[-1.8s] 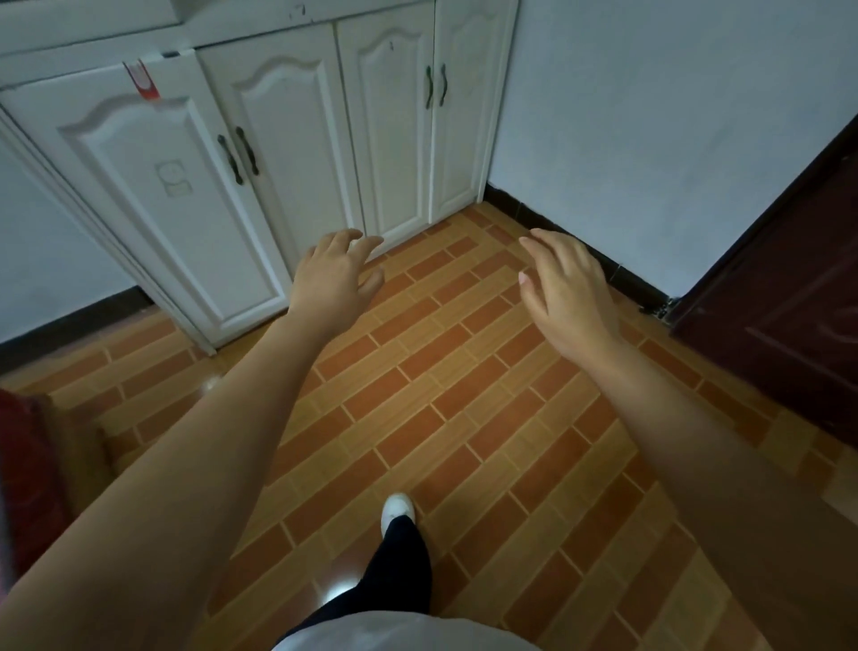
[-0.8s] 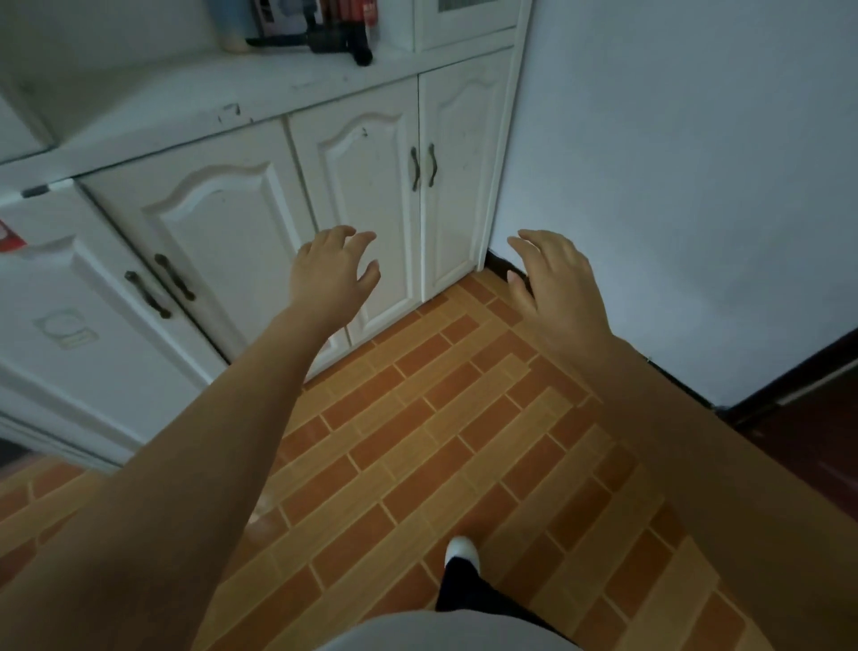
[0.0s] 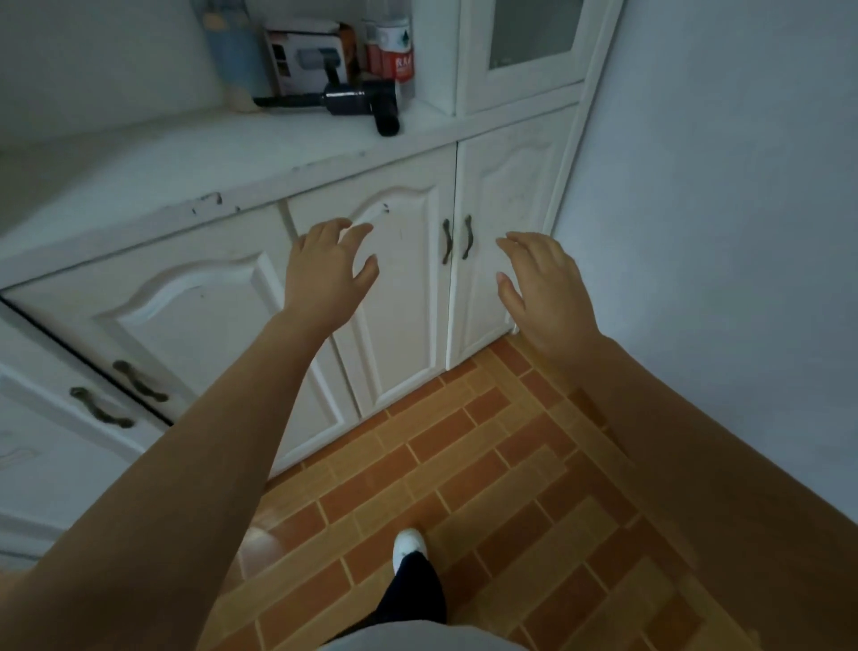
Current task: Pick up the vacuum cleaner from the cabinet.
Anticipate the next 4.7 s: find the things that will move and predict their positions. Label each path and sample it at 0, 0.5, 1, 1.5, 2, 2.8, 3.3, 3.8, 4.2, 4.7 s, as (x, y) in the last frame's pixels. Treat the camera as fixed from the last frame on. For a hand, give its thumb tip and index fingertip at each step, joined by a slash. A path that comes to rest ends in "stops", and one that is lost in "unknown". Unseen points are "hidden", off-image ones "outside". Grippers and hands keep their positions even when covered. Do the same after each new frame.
black handheld vacuum cleaner: (351, 99) (351, 99) (351, 99) (351, 99) (352, 98) (357, 47) (404, 74) (440, 85) (464, 105) (503, 127)
left hand: (369, 256)/(360, 224) (337, 159)/(330, 132) (311, 100)/(298, 72) (317, 112)/(300, 89) (301, 123)/(286, 103) (293, 109)/(274, 93) (327, 107)/(309, 94) (349, 122)/(332, 108) (366, 144)/(353, 131) (387, 183)/(368, 164)
right hand: (505, 274)/(504, 249) (433, 170)/(438, 161) (409, 91)/(409, 70) (385, 100)/(401, 102) (370, 112)/(390, 115) (390, 71)/(400, 79) (437, 109)/(444, 103) (462, 129)/(469, 127) (491, 136)/(486, 147) (535, 167)/(527, 170)

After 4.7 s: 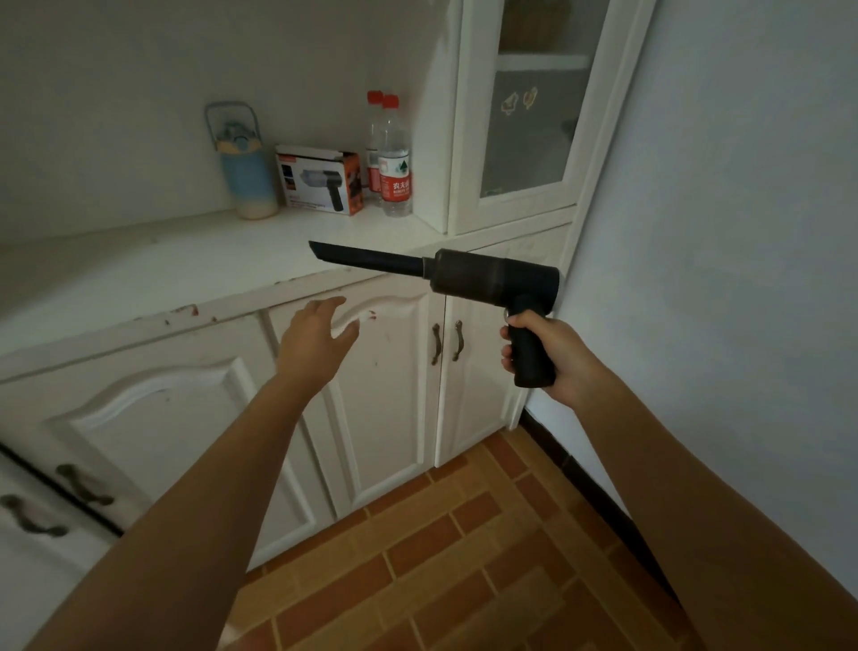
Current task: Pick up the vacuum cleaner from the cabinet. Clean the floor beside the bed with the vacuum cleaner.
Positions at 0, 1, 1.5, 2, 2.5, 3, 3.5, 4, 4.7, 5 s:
black handheld vacuum cleaner: (475, 276) outside hidden outside outside hidden hidden outside outside outside
left hand: (355, 319)/(340, 296) outside unknown
right hand: (503, 322)/(498, 320) outside unknown

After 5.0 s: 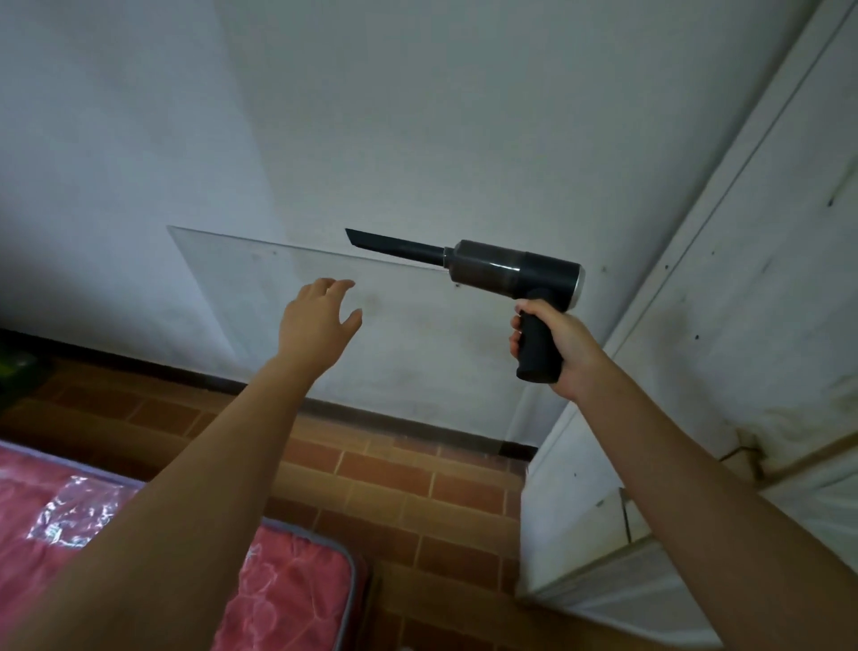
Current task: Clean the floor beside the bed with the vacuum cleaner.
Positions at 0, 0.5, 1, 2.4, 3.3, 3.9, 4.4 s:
black handheld vacuum cleaner: (492, 268) (527, 288) (482, 298) (250, 195) (155, 188) (81, 179) (24, 167)
left hand: (356, 307)/(346, 280) (388, 314)/(381, 285) (344, 329)/(334, 301) (169, 283)/(140, 270) (66, 275)/(32, 265) (8, 264)/outside outside
right hand: (511, 306)/(508, 308) (545, 330)/(541, 330) (504, 338)/(502, 337) (278, 212)/(281, 219) (187, 202)/(190, 209) (111, 192)/(114, 199) (54, 179)/(59, 186)

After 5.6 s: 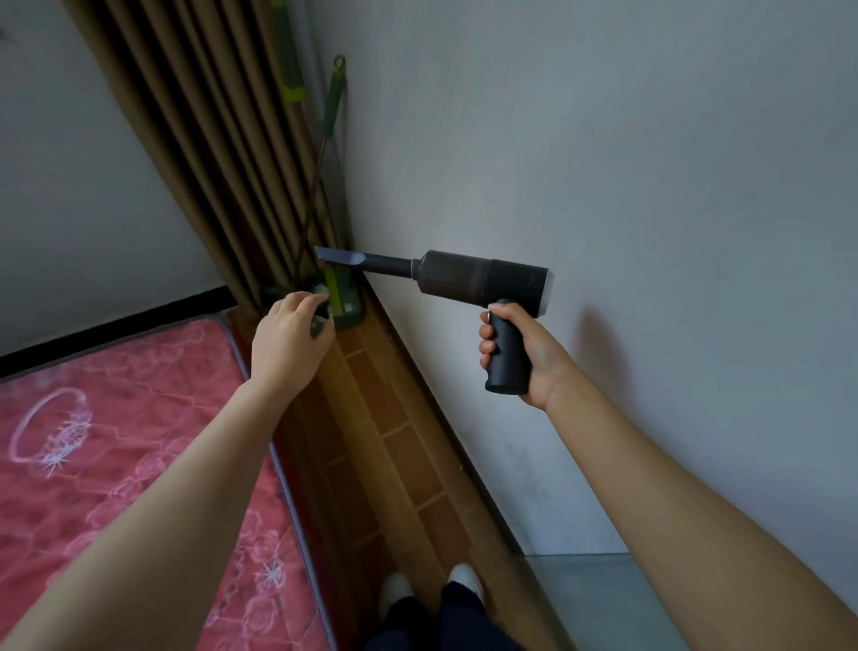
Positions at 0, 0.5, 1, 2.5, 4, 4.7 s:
black handheld vacuum cleaner: (460, 278) (443, 269) (404, 318) (402, 363) (394, 386) (366, 376)
left hand: (329, 319)/(319, 294) (336, 316)/(323, 293) (336, 356)/(327, 341) (366, 384)/(360, 373) (382, 379)/(377, 376) (371, 386)/(358, 386)
right hand: (485, 310)/(484, 320) (467, 296)/(469, 306) (422, 334)/(419, 343) (411, 374)/(413, 379) (390, 409)/(387, 391) (372, 407)/(373, 398)

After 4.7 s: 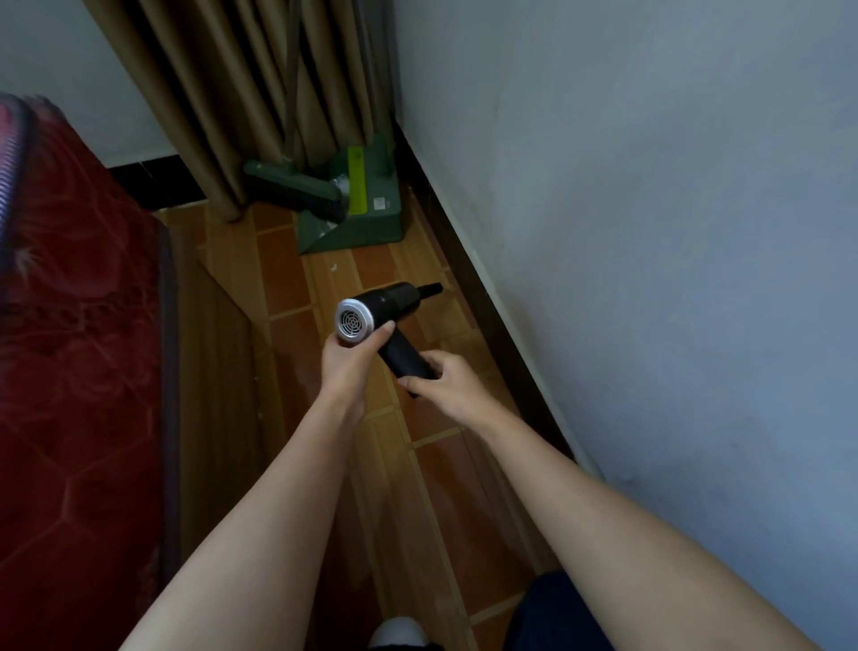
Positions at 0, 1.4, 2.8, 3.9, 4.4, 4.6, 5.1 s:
black handheld vacuum cleaner: (387, 303) (391, 288) (397, 327) (386, 297) (393, 325) (397, 339) (401, 351)
left hand: (396, 328)/(369, 326) (393, 306)/(386, 311) (397, 351)/(392, 351) (385, 317)/(379, 318) (390, 349)/(385, 349) (392, 363)/(387, 361) (396, 377)/(390, 376)
right hand: (395, 379)/(401, 361) (487, 371)/(483, 346) (489, 371)/(483, 343) (480, 356)/(476, 330) (495, 364)/(491, 337) (502, 369)/(496, 342) (515, 370)/(512, 342)

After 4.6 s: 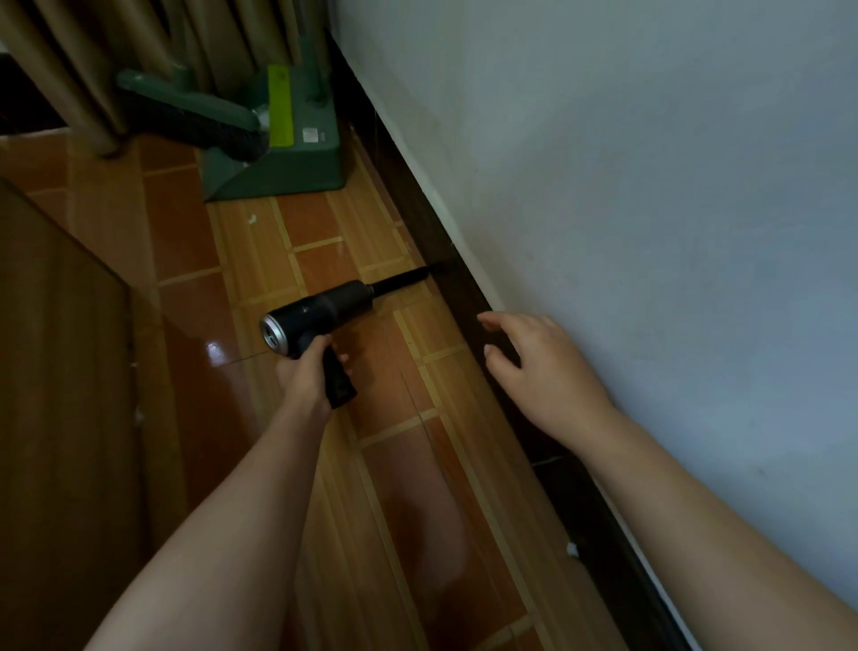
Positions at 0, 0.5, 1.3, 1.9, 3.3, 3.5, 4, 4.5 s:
black handheld vacuum cleaner: (335, 306) (340, 321) (328, 295) (297, 270) (299, 217) (298, 211) (300, 219) (311, 250)
left hand: (329, 338)/(322, 336) (334, 357)/(326, 357) (319, 326)/(318, 328) (290, 300)/(285, 301) (295, 243)/(292, 243) (293, 235)/(290, 234) (293, 244)/(294, 246) (304, 277)/(306, 284)
right hand: (484, 335)/(473, 299) (504, 336)/(496, 297) (457, 313)/(451, 275) (418, 247)/(412, 217) (400, 209)/(404, 189) (393, 202)/(397, 183) (400, 215)/(401, 197) (419, 220)/(417, 201)

